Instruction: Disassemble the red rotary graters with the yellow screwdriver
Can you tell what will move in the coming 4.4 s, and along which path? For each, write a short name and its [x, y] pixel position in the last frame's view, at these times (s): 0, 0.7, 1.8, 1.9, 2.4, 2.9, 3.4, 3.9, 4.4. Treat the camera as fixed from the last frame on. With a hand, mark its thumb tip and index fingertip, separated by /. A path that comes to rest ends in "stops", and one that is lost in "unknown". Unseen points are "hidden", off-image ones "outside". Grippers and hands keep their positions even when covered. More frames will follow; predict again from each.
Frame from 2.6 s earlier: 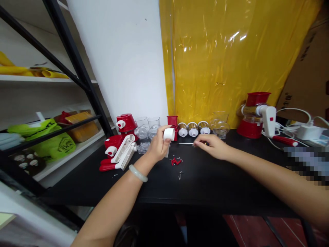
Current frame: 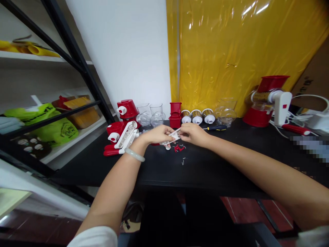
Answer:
white crank handle with red grip: [169, 139] [179, 137] [168, 125] [159, 125] [157, 136] [153, 139] [153, 143] [155, 142] [156, 143]
flat white handle cover: [168, 146] [168, 146] [168, 146] [168, 146] [166, 147] [158, 147] [156, 138] hidden hidden
left hand: [175, 142]/[178, 140] [172, 142]/[177, 141] [164, 131]/[165, 122] [158, 133]/[158, 125] [154, 143]/[155, 140] [155, 144]/[154, 143] [152, 151]/[151, 147] [150, 148]/[149, 142] [154, 147]/[155, 135]
right hand: [180, 136]/[181, 138] [186, 138]/[182, 138] [181, 128]/[180, 122] [176, 130]/[175, 125] [157, 140]/[158, 135] [153, 142]/[155, 137] [155, 137]/[157, 134] [214, 116]/[212, 118] [219, 128]/[219, 129]

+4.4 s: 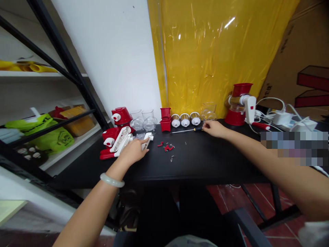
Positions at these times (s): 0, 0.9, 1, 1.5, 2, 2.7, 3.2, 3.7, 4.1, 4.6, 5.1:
white crank handle with red grip: [145, 143] [140, 148] stops
yellow and black screwdriver: [195, 130] [195, 130] [195, 130] [195, 129] [195, 129] [212, 113] [207, 114] [207, 114] [204, 115] [205, 116] [205, 112]
clear plastic grater housing: [208, 114] [210, 111] [211, 107] [182, 105] [161, 111] [151, 113] [155, 113] stops
left hand: [146, 149]/[148, 138] [171, 136]/[169, 130] [175, 136]/[173, 129] [183, 109]/[181, 108] [150, 112]/[157, 109] [147, 114]/[149, 117] [153, 115]/[154, 116] [155, 116]/[154, 118] [154, 117]/[153, 119] stops
right hand: [203, 129]/[203, 130] [206, 118]/[215, 113] [209, 116]/[218, 108] [179, 117]/[175, 109] [198, 127]/[200, 125] [220, 108]/[219, 115] [215, 111]/[216, 116] [214, 112]/[217, 112] [217, 107]/[217, 117] [219, 108]/[217, 117] [221, 111]/[222, 105]

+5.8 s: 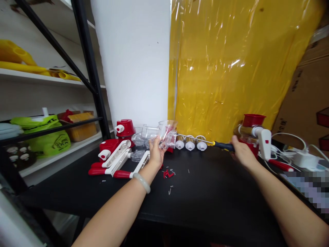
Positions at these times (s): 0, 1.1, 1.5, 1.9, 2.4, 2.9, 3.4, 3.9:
right hand: [232, 136]/[228, 147] [233, 139]/[235, 139] unknown

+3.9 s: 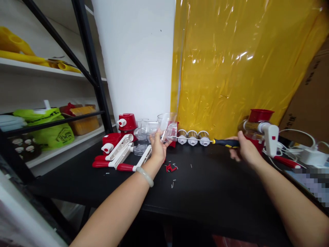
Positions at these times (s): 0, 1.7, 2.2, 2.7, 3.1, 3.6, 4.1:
yellow and black screwdriver: [214, 141] [218, 141] [218, 141] [216, 142] [218, 142] [218, 142] [225, 145]
clear plastic grater housing: [161, 129] [164, 130] [164, 130] [164, 130] [165, 130] [166, 131] [178, 135]
left hand: [159, 130]/[156, 130] [162, 131]/[159, 132] [163, 131]/[160, 132] [161, 130]/[159, 131] [162, 131]/[159, 131] [165, 131]/[160, 133] [182, 139]/[170, 135]
right hand: [235, 132]/[230, 144] [242, 132]/[235, 138] [237, 131]/[233, 140] [233, 133]/[232, 142] [236, 133]/[232, 141] [232, 133]/[230, 141] [237, 140]/[239, 144]

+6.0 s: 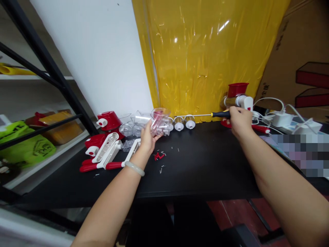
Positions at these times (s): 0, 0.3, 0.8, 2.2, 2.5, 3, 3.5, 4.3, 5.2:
yellow and black screwdriver: [212, 115] [206, 115] hidden [200, 120] [199, 118] [198, 117] [200, 117] [215, 122] [200, 135]
clear plastic grater housing: [155, 123] [159, 122] [155, 122] [148, 121] [147, 122] [146, 121] [148, 123] [156, 125] [163, 128]
left hand: [151, 120]/[152, 121] [148, 122]/[158, 121] [145, 122]/[152, 121] [144, 123]/[145, 125] [143, 123]/[144, 125] [143, 124]/[143, 125] [145, 123]/[145, 126] [159, 128]/[151, 124] [167, 130]/[159, 122]

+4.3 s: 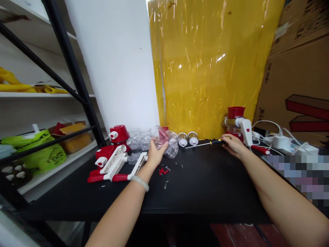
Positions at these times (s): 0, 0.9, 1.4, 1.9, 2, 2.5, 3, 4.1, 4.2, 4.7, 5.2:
yellow and black screwdriver: [218, 141] [204, 152] [210, 148] stops
clear plastic grater housing: [164, 140] [170, 144] [165, 139] [165, 136] [158, 138] [146, 150] [137, 145] [204, 128] [205, 128] [208, 125] [197, 125]
small clear plastic base plate: hidden hidden hidden [172, 162] [172, 162] [170, 162] [179, 151] [213, 161] [214, 161] stops
left hand: [167, 143]/[159, 139] [174, 146]/[166, 137] [171, 140]/[162, 134] [170, 137]/[160, 131] [164, 140]/[155, 135] [148, 148]/[146, 149] [136, 145]/[136, 146] [214, 127]/[202, 125] [214, 127]/[202, 126] [210, 117]/[194, 116] [191, 116]/[191, 121]
right hand: [219, 138]/[223, 137] [206, 152]/[204, 145] [180, 155]/[178, 145] [179, 158]/[174, 151] [179, 159]/[176, 153] [172, 166]/[171, 164] [180, 146]/[180, 148] [218, 165]/[218, 165] [219, 165]/[219, 165] [221, 168]/[220, 167] [220, 147]/[219, 144]

